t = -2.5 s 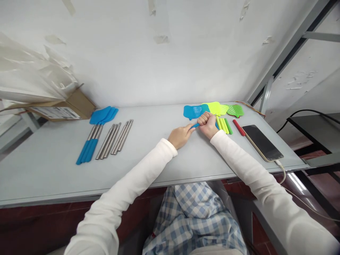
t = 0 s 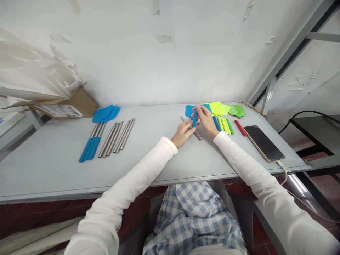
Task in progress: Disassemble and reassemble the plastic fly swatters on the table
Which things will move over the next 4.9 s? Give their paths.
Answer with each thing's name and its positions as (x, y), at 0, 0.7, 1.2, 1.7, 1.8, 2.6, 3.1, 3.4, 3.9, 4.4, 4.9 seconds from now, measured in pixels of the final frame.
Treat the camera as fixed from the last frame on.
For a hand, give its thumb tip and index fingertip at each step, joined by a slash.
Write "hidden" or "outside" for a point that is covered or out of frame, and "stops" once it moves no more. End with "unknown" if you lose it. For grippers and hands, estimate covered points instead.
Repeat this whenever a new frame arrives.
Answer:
blue handle grip: (195, 119) (205, 122) (212, 124) (212, 124) (212, 124) (212, 124) (212, 124) (213, 125) (215, 126) stops
telescopic metal rod: (192, 130) (181, 130) (175, 132) stops
red handle grip: (241, 127) (241, 127) hidden hidden hidden (232, 124) hidden hidden hidden hidden hidden
left hand: (195, 128)/(199, 126) (182, 128)/(185, 127) (178, 129)/(183, 127) stops
right hand: (195, 105)/(193, 111) (207, 118)/(208, 114) (226, 112)/(228, 111) (232, 118)/(230, 117) (233, 119)/(230, 116) (228, 116)/(226, 118) (213, 116)/(221, 115) (208, 123)/(214, 115) (210, 123)/(213, 118) stops

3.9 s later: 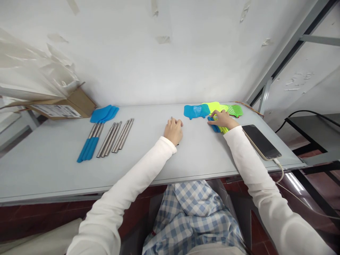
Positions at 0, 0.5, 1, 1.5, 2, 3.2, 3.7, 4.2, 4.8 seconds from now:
telescopic metal rod: (175, 132) (175, 132) (175, 131) (175, 131) hidden (131, 137) (134, 138) (134, 139) (128, 137)
green swatter head: (235, 110) (235, 110) (235, 110) (235, 110) (235, 110) (235, 108) (237, 110) (228, 98) (227, 107)
left hand: (177, 129)/(182, 127) (178, 129)/(182, 127) (177, 129)/(182, 127) (177, 129)/(181, 126) (164, 128)/(170, 125) (137, 138)/(141, 137) (139, 138)/(142, 137) (139, 138)/(142, 137) (133, 138)/(136, 139)
right hand: (208, 123)/(211, 117) (208, 123)/(209, 117) (209, 123)/(211, 118) (209, 124)/(209, 118) (219, 110)/(221, 108) (231, 113)/(232, 112) (235, 116)/(241, 111) (232, 104)/(231, 100) (233, 112)/(230, 108)

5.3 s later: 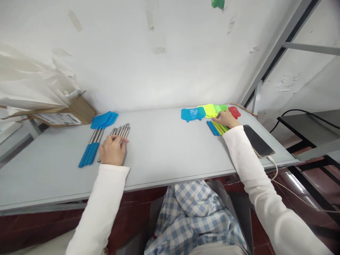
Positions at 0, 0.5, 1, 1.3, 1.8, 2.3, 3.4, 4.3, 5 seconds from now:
telescopic metal rod: (125, 139) (126, 140) (131, 142) (131, 142) (131, 142) (131, 142) (134, 140) (140, 143) (140, 143)
blue swatter head: (99, 122) (99, 122) (99, 122) (99, 122) (99, 122) (101, 122) (203, 106) (204, 110) (207, 110)
telescopic metal rod: (93, 137) (93, 137) (93, 137) (93, 137) (93, 137) (92, 138) (192, 128) (190, 125) (189, 120)
blue handle grip: (84, 156) (84, 156) (84, 156) (84, 156) (86, 152) (81, 152) (183, 147) hidden hidden
right hand: (213, 119)/(217, 119) (208, 122)/(218, 118) (212, 123)/(221, 118) (212, 126)/(220, 116) (214, 124)/(217, 120) (209, 111)/(208, 111) (193, 113)/(190, 122) (191, 119)/(186, 118) (197, 112)/(191, 114)

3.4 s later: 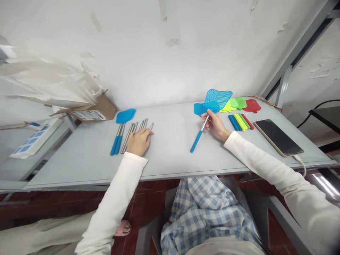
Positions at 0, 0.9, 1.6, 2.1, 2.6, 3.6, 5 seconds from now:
blue swatter head: (217, 99) (217, 104) (221, 104) (216, 108) (216, 109) (217, 108) (215, 99)
telescopic metal rod: (205, 123) (202, 120) (202, 115) (193, 121) (192, 122) (193, 122) (206, 138)
blue handle grip: (196, 142) hidden hidden (173, 128) (172, 128) (171, 130) (192, 164)
left hand: (148, 136)/(152, 134) (201, 122)/(201, 121) (202, 118)/(196, 116) (201, 118)/(200, 115) (200, 119)/(200, 118) (199, 119)/(200, 118) (217, 129)/(211, 138)
right hand: (206, 107)/(203, 117) (204, 113)/(199, 113) (210, 106)/(204, 109) (205, 110)/(203, 120) (203, 111)/(206, 124) (207, 108)/(203, 115) (228, 78)/(223, 91)

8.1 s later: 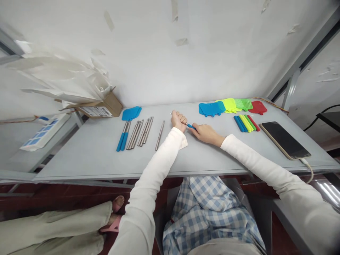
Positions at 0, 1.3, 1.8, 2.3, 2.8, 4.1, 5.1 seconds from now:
telescopic metal rod: (160, 135) (160, 135) (160, 135) (157, 133) (154, 132) (148, 132) (146, 134)
telescopic metal rod: (178, 119) hidden hidden (166, 131) (156, 131) (151, 132) (149, 134)
blue handle grip: (193, 128) (213, 116) (227, 116) (235, 121) stops
left hand: (175, 110)/(175, 118) (179, 120)/(181, 112) (173, 125)/(175, 121) (166, 135)/(167, 127) (154, 134)/(153, 129) (152, 139)/(152, 131) (124, 136)/(121, 138)
right hand: (189, 130)/(193, 130) (212, 117)/(210, 113) (223, 114)/(225, 113) (241, 115)/(237, 114) (238, 116)/(235, 115) (215, 123)/(212, 123) (215, 123)/(211, 123)

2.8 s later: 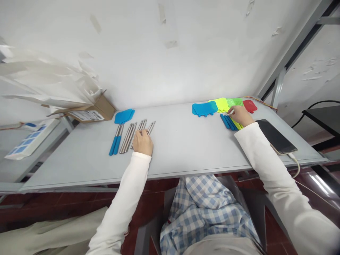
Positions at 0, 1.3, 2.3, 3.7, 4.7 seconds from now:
telescopic metal rod: (147, 134) (142, 134) (140, 136) stops
telescopic metal rod: (150, 133) (145, 134) (143, 137) stops
blue fly swatter with metal shaft: (118, 130) (118, 130) (118, 131) (191, 115) (187, 122)
left hand: (148, 136)/(147, 131) (146, 141)/(146, 133) (117, 139)/(114, 142) (193, 116)/(194, 114) (189, 123)/(190, 123)
right hand: (230, 115)/(227, 114) (208, 123)/(205, 123) (208, 123)/(205, 123) (210, 106)/(208, 108) (209, 117)/(207, 111)

